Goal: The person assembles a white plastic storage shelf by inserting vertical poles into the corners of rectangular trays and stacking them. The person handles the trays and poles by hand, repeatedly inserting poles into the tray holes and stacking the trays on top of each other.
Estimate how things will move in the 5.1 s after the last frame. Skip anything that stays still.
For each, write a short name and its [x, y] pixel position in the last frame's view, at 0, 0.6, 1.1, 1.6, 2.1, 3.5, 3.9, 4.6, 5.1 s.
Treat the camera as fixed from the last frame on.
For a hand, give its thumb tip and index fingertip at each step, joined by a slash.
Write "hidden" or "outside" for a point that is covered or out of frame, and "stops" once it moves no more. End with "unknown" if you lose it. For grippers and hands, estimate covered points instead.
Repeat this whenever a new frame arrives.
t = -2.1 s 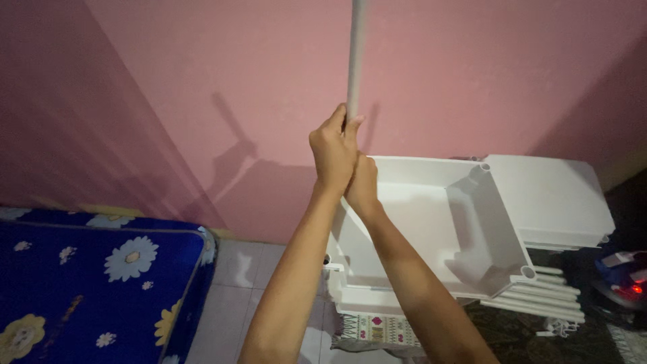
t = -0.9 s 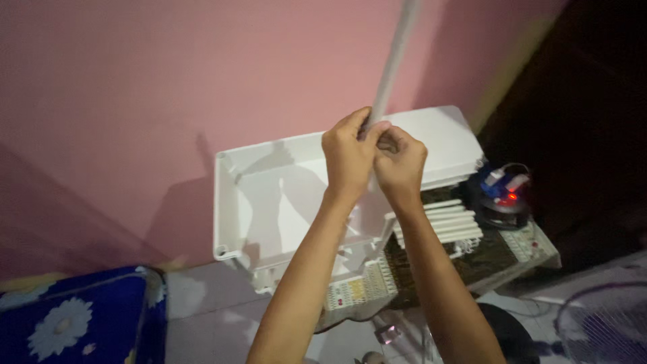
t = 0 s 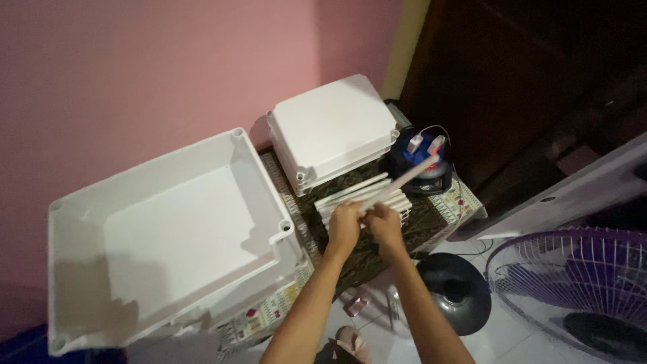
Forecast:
white plastic tray with notched side: [170, 241] [170, 241] [170, 241] [170, 241] [170, 241] [166, 237] [151, 237] [151, 245] [161, 235]
white plastic tray: [248, 300] [248, 300] [248, 300] [248, 300] [248, 300] [227, 297] [197, 300] hidden hidden
white plastic pole: [396, 184] [375, 203] [374, 201] [372, 199] [356, 207] hidden hidden hidden hidden
white plastic pole: hidden hidden hidden hidden [138, 339] outside hidden hidden hidden
left hand: [357, 213]/[363, 202] [347, 222]/[347, 219] [345, 226]/[346, 216] [344, 228]/[347, 207] [317, 233]/[321, 208] [290, 226]/[278, 230] [252, 280]/[245, 276] [240, 264]/[239, 255] [251, 258]/[238, 262]
right hand: [365, 214]/[364, 209] [356, 217]/[353, 226] [353, 217]/[351, 224] [349, 216]/[350, 223] [327, 212]/[315, 209] [274, 231]/[280, 218] [274, 215]/[254, 216] [282, 201]/[282, 208] [292, 195]/[275, 194]

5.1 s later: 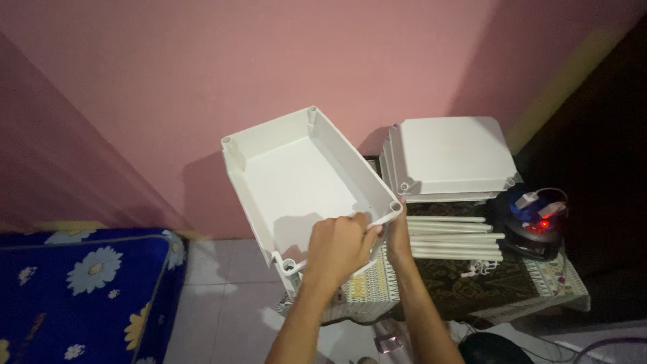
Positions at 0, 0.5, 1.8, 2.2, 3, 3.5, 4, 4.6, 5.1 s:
white plastic tray with notched side: [306, 190] [301, 193] [318, 200] [310, 202] [308, 205] [301, 195] [305, 201] [317, 200] [368, 199]
white plastic tray: hidden [313, 286] [338, 276] [290, 293] [303, 277] [294, 271] [269, 265] [294, 266] [301, 251]
white plastic pole: hidden hidden [294, 304] [270, 301] [241, 277] [233, 261] [224, 234] [231, 220] [231, 215]
white plastic pole: hidden [285, 293] hidden hidden hidden hidden hidden hidden [288, 146]
left hand: [381, 230]/[366, 230] [395, 216]/[378, 223] [309, 245]/[290, 253] [376, 223]/[365, 215] [411, 229]/[397, 232] [397, 242]/[382, 240] [363, 282]/[355, 271] [377, 255]/[380, 242] [395, 258]/[397, 246]
right hand: [404, 204]/[385, 198] [370, 223]/[382, 214] [413, 185]/[400, 182] [412, 205]/[401, 206] [384, 235]/[400, 223] [396, 235]/[384, 232] [408, 193]/[389, 186] [408, 196]/[396, 193] [401, 227]/[386, 235]

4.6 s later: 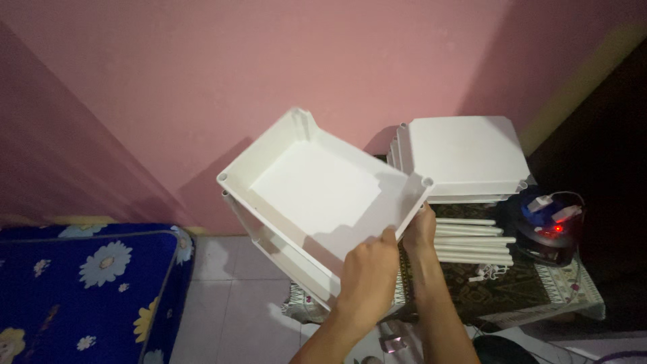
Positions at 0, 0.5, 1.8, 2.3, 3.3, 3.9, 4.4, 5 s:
white plastic tray with notched side: [326, 197] [377, 197] [546, 154] [524, 152] [468, 149] [468, 153] [468, 145] [468, 145]
white plastic tray: [301, 261] [309, 246] [319, 248] stops
white plastic pole: hidden hidden [373, 279] [373, 279] [373, 279] [373, 279] [373, 279] [354, 299]
white plastic pole: hidden [297, 141] [299, 164] stops
left hand: [385, 253]/[388, 240] [404, 257]/[405, 245] [480, 175]/[469, 160] [461, 184]/[438, 167] [431, 175]/[408, 168] [440, 173]/[407, 169] [512, 195]/[491, 162] [370, 290]/[375, 268]
right hand: [417, 194]/[406, 191] [410, 225]/[395, 232] [559, 209]/[548, 197] [543, 197]/[522, 187] [473, 197]/[479, 199] [476, 195]/[476, 202] [489, 180]/[480, 174] [370, 283]/[359, 267]

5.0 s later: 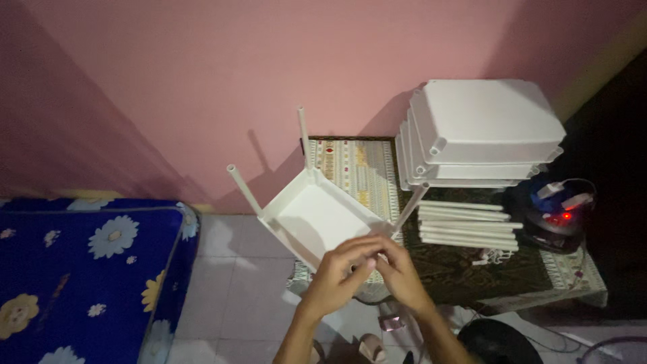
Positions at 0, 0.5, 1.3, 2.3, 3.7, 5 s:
white plastic pole: [359, 272] [349, 281] [346, 281] [343, 278] [481, 223] [466, 220]
left hand: [377, 263]/[383, 241] [351, 289]/[350, 281] [348, 287]/[344, 274] [350, 283]/[346, 271] [460, 226]/[467, 219] [445, 223]/[451, 220]
right hand: [376, 257]/[366, 240] [342, 293]/[342, 289] [348, 293]/[348, 287] [342, 293]/[344, 297] [446, 233]/[446, 239] [442, 231]/[440, 235]

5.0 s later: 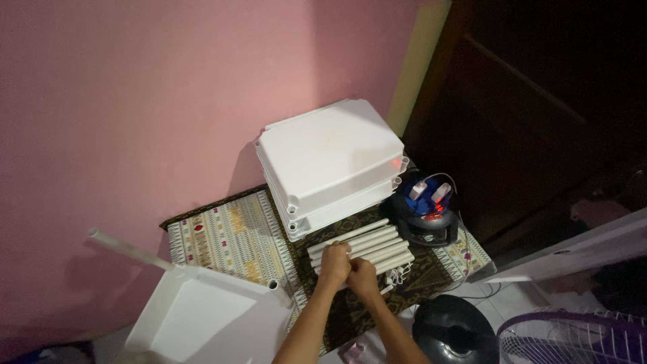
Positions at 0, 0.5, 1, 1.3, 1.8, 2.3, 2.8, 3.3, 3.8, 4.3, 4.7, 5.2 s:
white plastic tray: [212, 324] [212, 324] [212, 324] [212, 324] [206, 330] [201, 334] [211, 332] stops
white plastic pole: [280, 295] [280, 295] [281, 281] [290, 278] [287, 278] [282, 280] [288, 278] [324, 259] [385, 252] [367, 252] [366, 251] hidden
left hand: [346, 256]/[349, 250] [342, 261]/[344, 254] [277, 314]/[275, 304] [284, 305]/[282, 288] [290, 295]/[286, 284] [289, 292]/[284, 285] [288, 296]/[288, 281] [308, 285]/[304, 273] [347, 266]/[350, 259] [334, 266]/[339, 258] [334, 265]/[340, 255] [319, 263]/[323, 249]
right hand: [345, 265]/[347, 268] [335, 277]/[337, 270] [288, 298]/[290, 286] [290, 298]/[289, 289] [287, 297]/[290, 295] [288, 293]/[291, 295] [285, 296]/[291, 291] [302, 285]/[309, 287] [339, 281]/[343, 282] [355, 261]/[359, 265] [353, 264]/[356, 263] [323, 257]/[326, 255]

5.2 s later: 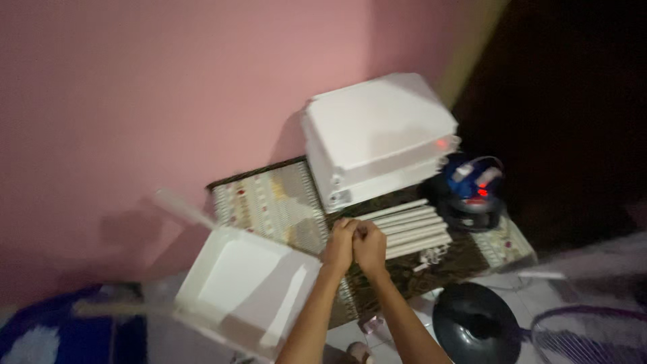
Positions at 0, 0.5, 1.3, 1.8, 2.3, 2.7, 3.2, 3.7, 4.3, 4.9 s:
white plastic pole: [126, 309] [126, 309] [154, 288] [141, 296] [118, 281] [149, 271] [304, 224] [419, 239] [416, 241] [417, 246]
left hand: [352, 234]/[357, 221] [186, 284]/[182, 271] [174, 297]/[171, 286] [165, 294]/[163, 293] [155, 300]/[152, 299] [171, 292]/[164, 288] [280, 257]/[279, 245] [383, 250]/[387, 240] stops
right hand: [355, 229]/[358, 228] [198, 271]/[198, 269] [187, 299]/[184, 292] [186, 295]/[185, 279] [185, 303]/[181, 294] [186, 292]/[182, 288] [291, 245]/[293, 243] [391, 241]/[387, 251] stops

